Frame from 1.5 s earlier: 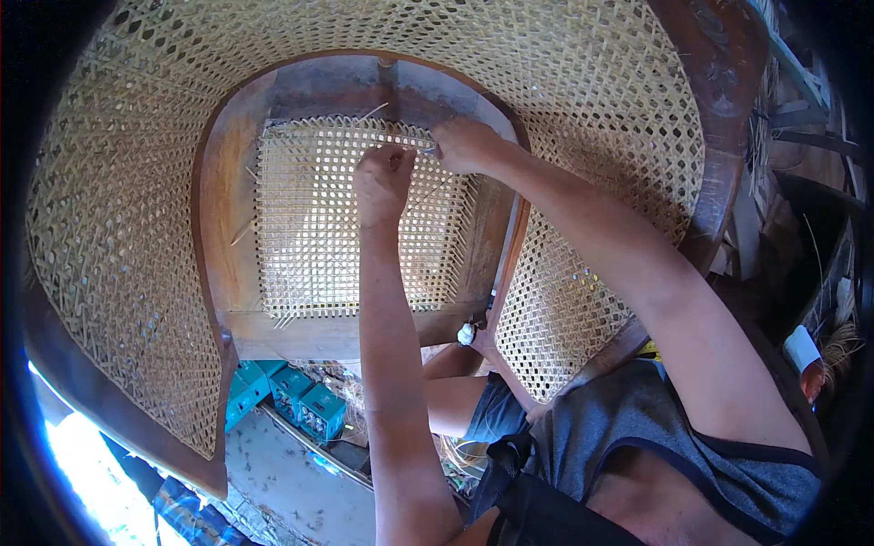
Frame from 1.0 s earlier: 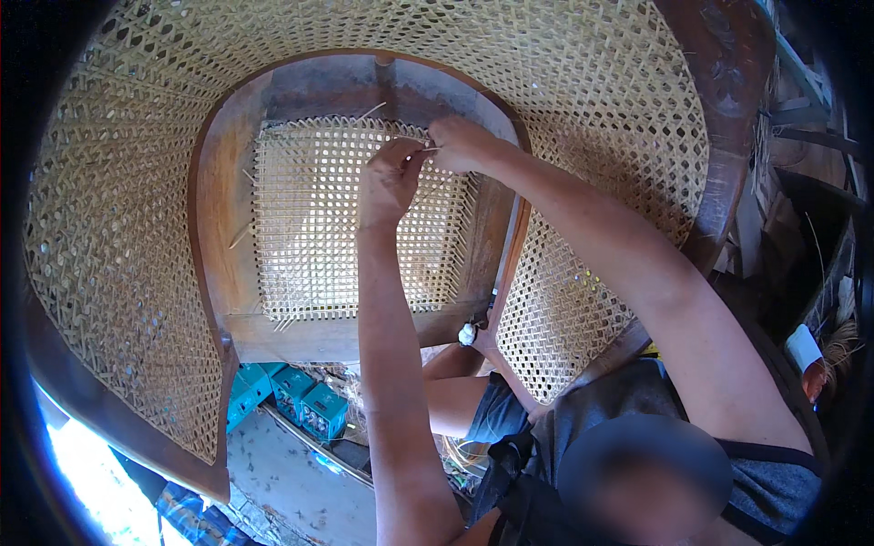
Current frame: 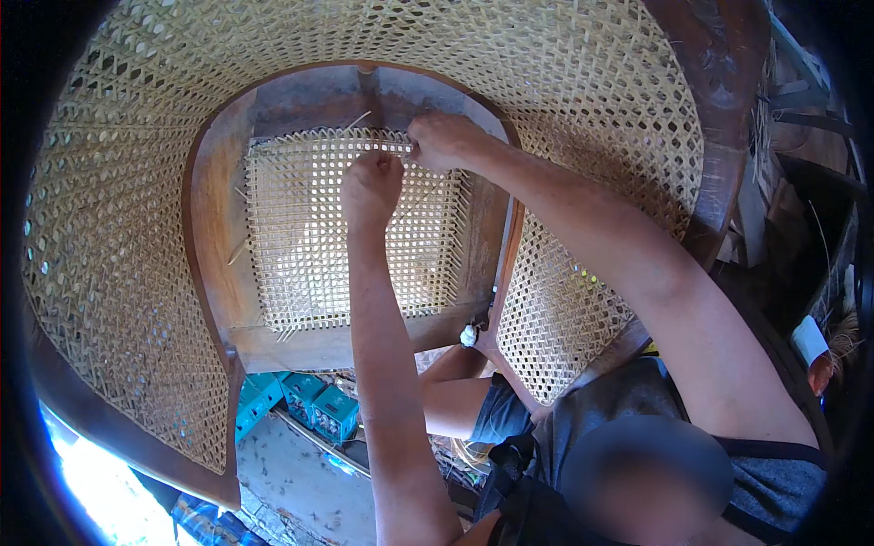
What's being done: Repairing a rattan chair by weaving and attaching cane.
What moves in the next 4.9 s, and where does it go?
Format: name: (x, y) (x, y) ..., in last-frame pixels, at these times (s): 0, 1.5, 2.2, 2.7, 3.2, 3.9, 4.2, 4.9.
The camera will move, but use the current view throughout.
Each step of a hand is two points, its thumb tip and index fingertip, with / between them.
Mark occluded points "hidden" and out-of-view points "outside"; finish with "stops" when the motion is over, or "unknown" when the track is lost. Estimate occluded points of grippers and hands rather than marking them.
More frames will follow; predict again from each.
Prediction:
small knife with wrapped handle: (414, 149) (441, 107) (422, 144) (421, 143) (425, 144) (429, 124) (436, 114) (429, 150)
thin cane strand: (404, 158) (428, 133) (416, 150) (410, 146) (406, 159) (411, 155) (433, 140) (420, 157)
left hand: (394, 160)/(389, 162) (427, 137)/(427, 135) (407, 149)/(401, 147) (404, 148)/(398, 151) (405, 152)/(404, 152) (417, 154)/(403, 151) (424, 130)/(432, 137) (411, 138)/(411, 152)
right hand: (418, 155)/(424, 145) (434, 126)/(446, 118) (434, 149)/(430, 137) (431, 149)/(430, 137) (435, 143)/(448, 133) (452, 136)/(448, 131) (448, 134)/(454, 127) (438, 163)/(443, 161)

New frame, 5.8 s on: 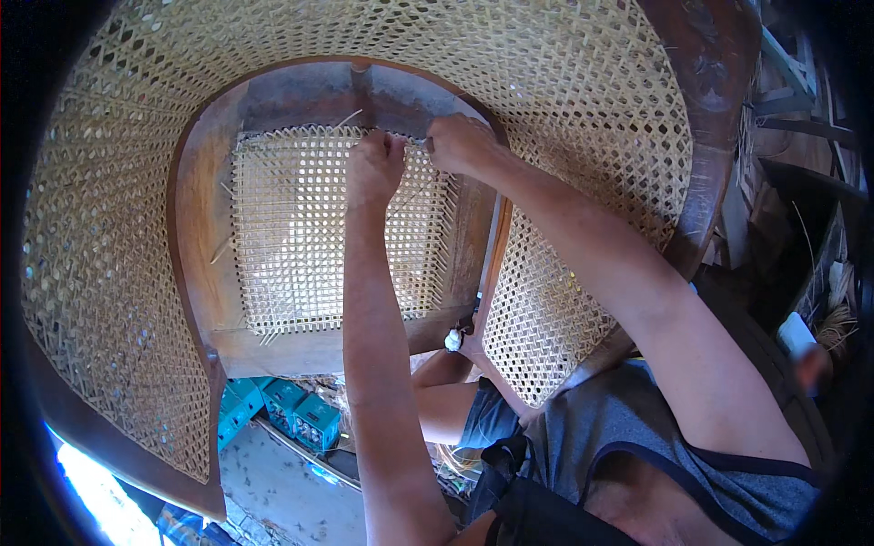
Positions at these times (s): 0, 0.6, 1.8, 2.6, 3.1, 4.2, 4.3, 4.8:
small knife with wrapped handle: (422, 142) (424, 147) (428, 144) (428, 141) (428, 137) (429, 122) (428, 118) (439, 205)
thin cane strand: (407, 142) (412, 149) (415, 145) (415, 142) (413, 142) (396, 308) (406, 314) hidden
left hand: (401, 139)/(388, 148) (402, 141)/(394, 145) (407, 144)/(398, 148) (408, 142)/(396, 144) (407, 147)/(400, 144) (402, 312)/(390, 306) (413, 320)/(401, 314) (396, 317)/(397, 309)
right hand: (440, 153)/(441, 151) (427, 148)/(438, 147) (426, 150)/(440, 155) (425, 145)/(436, 140) (427, 139)/(448, 140) (430, 134)/(436, 120) (424, 133)/(432, 121) (401, 151)/(416, 119)

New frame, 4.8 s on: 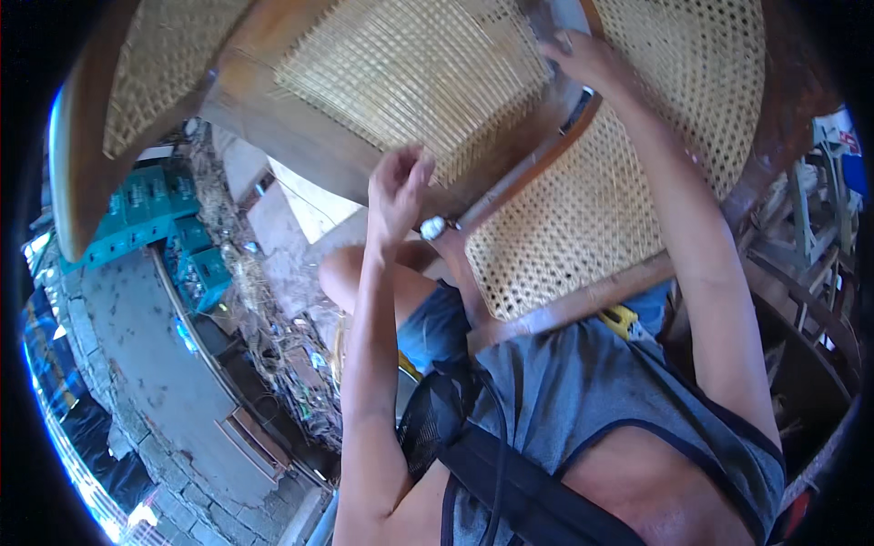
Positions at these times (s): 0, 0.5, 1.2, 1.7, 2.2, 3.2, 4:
small knife with wrapped handle: (531, 99) (501, 197) (562, 219) (371, 113) (270, 78) (262, 86) (254, 86)
yellow-handled shears: (621, 322) (621, 322) (680, 285) (450, 147) (339, 99) (366, 37) (449, 155)
left hand: (426, 157)/(424, 155) (534, 218)/(536, 242) (571, 241)/(609, 241) (381, 131)/(394, 146) (272, 70)/(263, 66) (273, 78)/(271, 76) (265, 73)/(262, 73)
right hand: (535, 45)/(553, 39) (638, 334)/(647, 328) (709, 317)/(749, 237) (452, 168)/(442, 126) (317, 108)/(320, 100) (342, 15)/(345, 21) (434, 173)/(458, 172)

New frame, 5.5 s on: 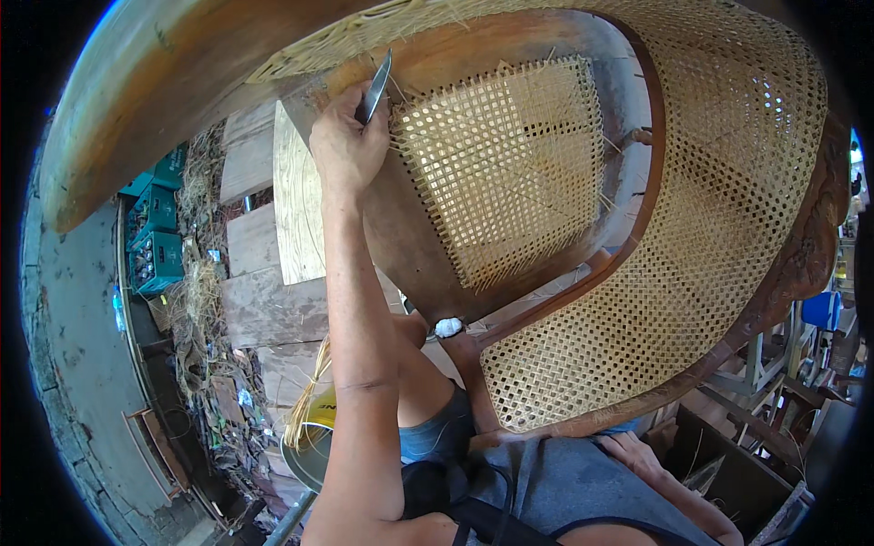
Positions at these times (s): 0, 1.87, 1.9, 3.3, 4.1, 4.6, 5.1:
small knife with wrapped handle: (373, 93) (359, 124) (358, 126) hidden (534, 245) (590, 266) (535, 224)
thin cane strand: hidden hidden hidden hidden (458, 290) (541, 278) (501, 229)
left hand: (381, 98)/(375, 88) (371, 115)/(359, 102) (374, 113)/(363, 101) (384, 118)/(375, 109) (528, 277)/(517, 265) (528, 274)/(529, 248) (492, 238)/(487, 230)
right hand: (606, 461)/(597, 439) (467, 108)/(456, 93) (488, 101)/(476, 78) (519, 108)/(515, 80) (522, 249)/(514, 251) (564, 275)/(555, 285) (528, 223)/(539, 226)

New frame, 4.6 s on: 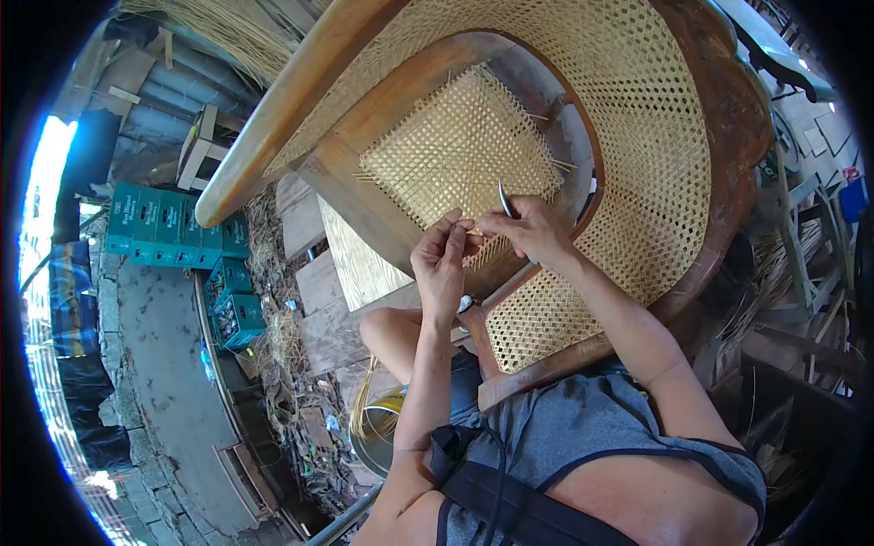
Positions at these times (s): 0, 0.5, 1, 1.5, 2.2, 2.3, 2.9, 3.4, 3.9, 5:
small knife with wrapped handle: (509, 209) (463, 195) (456, 157) (432, 171) (420, 168) (421, 171) (417, 162) (417, 165) (501, 177) (419, 170)
thin cane strand: (472, 229) (442, 206) (427, 189) (378, 147) (382, 147) (384, 146) (387, 144) (389, 143) (434, 147) (394, 142)
left hand: (458, 228)/(460, 212) (439, 214)/(439, 212) (405, 206)/(417, 190) (368, 143)/(365, 143) (374, 136)/(370, 137) (375, 134)/(370, 134) (378, 137)/(374, 136) (383, 135)/(380, 132) stops
right hand: (484, 220)/(489, 233) (455, 195)/(470, 195) (434, 168)/(443, 173) (413, 161)/(418, 169) (396, 149)/(414, 169) (399, 149)/(412, 168) (395, 152)/(401, 165) (393, 149)/(399, 163) (473, 149)/(483, 166) (406, 157)/(409, 168)

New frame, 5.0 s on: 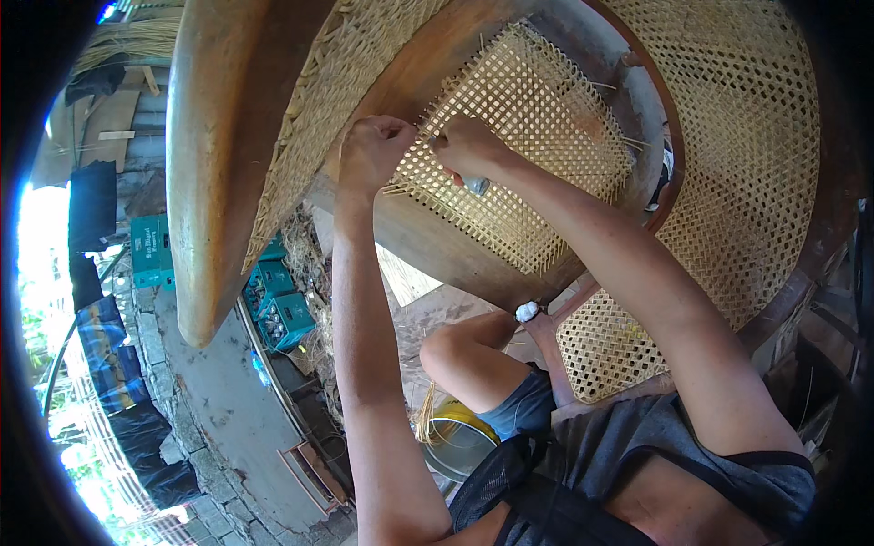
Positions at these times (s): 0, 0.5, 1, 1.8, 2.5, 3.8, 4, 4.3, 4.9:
small knife with wrapped handle: (460, 167) (470, 168) (554, 177) (484, 168) (480, 166) (505, 122) (557, 117) (619, 122) (648, 135)
thin cane strand: (422, 136) (418, 138) (469, 138) (437, 133) (439, 133) (437, 144) (470, 139) (511, 135) (605, 136)
left hand: (407, 126)/(401, 126) (425, 141)/(416, 137) (417, 144)/(418, 136) (424, 129)/(413, 133) (427, 124)/(419, 126) (371, 151)/(361, 163) (377, 151)/(365, 158) (398, 141)/(387, 147) (568, 135)/(566, 137)
right hand: (442, 152)/(448, 165) (437, 148)/(451, 170) (512, 136)/(537, 161) (454, 144)/(470, 163) (460, 147)/(463, 162) (495, 129)/(509, 129) (547, 122)/(557, 124) (603, 126)/(611, 126) (637, 134)/(638, 136)

